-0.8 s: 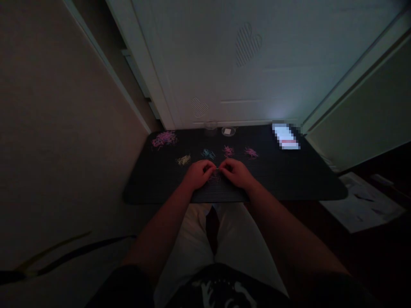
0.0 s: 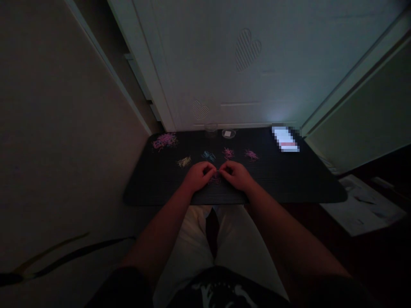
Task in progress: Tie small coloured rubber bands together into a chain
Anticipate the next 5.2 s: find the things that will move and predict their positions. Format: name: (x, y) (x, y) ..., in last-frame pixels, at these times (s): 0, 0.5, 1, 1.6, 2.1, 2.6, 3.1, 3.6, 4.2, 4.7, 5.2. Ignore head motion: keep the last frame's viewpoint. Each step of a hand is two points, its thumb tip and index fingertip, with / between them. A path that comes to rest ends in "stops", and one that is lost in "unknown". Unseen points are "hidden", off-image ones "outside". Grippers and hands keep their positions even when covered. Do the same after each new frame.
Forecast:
small yellow rubber band: hidden hidden hidden hidden hidden hidden hidden hidden hidden (211, 164) (179, 161)
left hand: (215, 171)/(215, 172) (215, 172)/(215, 173) (215, 171)/(213, 173) (215, 174)/(216, 174) (215, 173)/(216, 172) (215, 173)/(215, 172) (214, 172)/(214, 172) (214, 172)/(214, 174) (213, 172)/(213, 173) (208, 166)/(207, 167) (176, 162)/(176, 162)

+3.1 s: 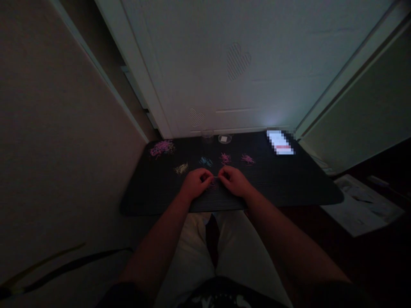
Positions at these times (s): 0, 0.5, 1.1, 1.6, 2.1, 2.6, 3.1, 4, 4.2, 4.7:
pink and purple rubber band chain: (214, 181) (213, 181) (213, 182) (210, 184) stops
small yellow rubber band: hidden hidden hidden (208, 171) (177, 168) (179, 169) (180, 170) hidden hidden hidden
left hand: (212, 178)/(212, 178) (212, 178)/(212, 180) (211, 178)/(211, 179) (205, 172)/(205, 173) (173, 169)/(173, 169) (177, 171)/(175, 172) (179, 172)/(176, 173) (197, 187)/(198, 186) (198, 185)/(198, 186) (208, 174)/(208, 176)
right hand: (220, 177)/(219, 179) (219, 178)/(218, 179) (220, 177)/(218, 178) (221, 175)/(220, 176) (221, 176)/(220, 177) (220, 178)/(217, 178) (217, 182)/(215, 181) (219, 178)/(219, 181) (219, 177)/(220, 180) (217, 182)/(214, 172)

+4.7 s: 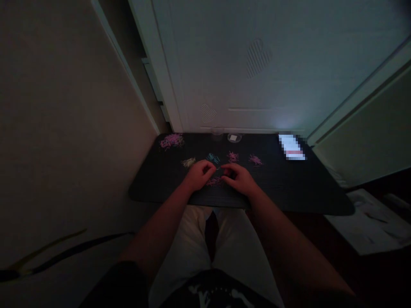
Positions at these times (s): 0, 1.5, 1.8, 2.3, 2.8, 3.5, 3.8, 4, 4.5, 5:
left hand: (215, 170)/(214, 172) (218, 175)/(217, 176) stops
right hand: (223, 178)/(220, 169) (226, 176)/(225, 175) stops

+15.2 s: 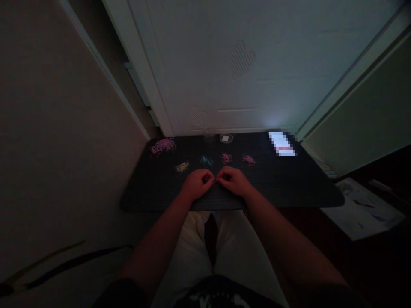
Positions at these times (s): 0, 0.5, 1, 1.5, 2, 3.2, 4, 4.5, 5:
pink and purple rubber band chain: (215, 181) (214, 181) (209, 184) stops
small yellow rubber band: hidden hidden (208, 171) (180, 164) (181, 165) (181, 166) hidden hidden hidden
left hand: (213, 180)/(213, 181) (211, 177)/(210, 178) (204, 172)/(203, 172) (177, 165)/(177, 164) (178, 166)/(178, 165) (178, 169)/(180, 164) (195, 186)/(201, 179) (198, 183)/(201, 182) (198, 180)/(199, 180)

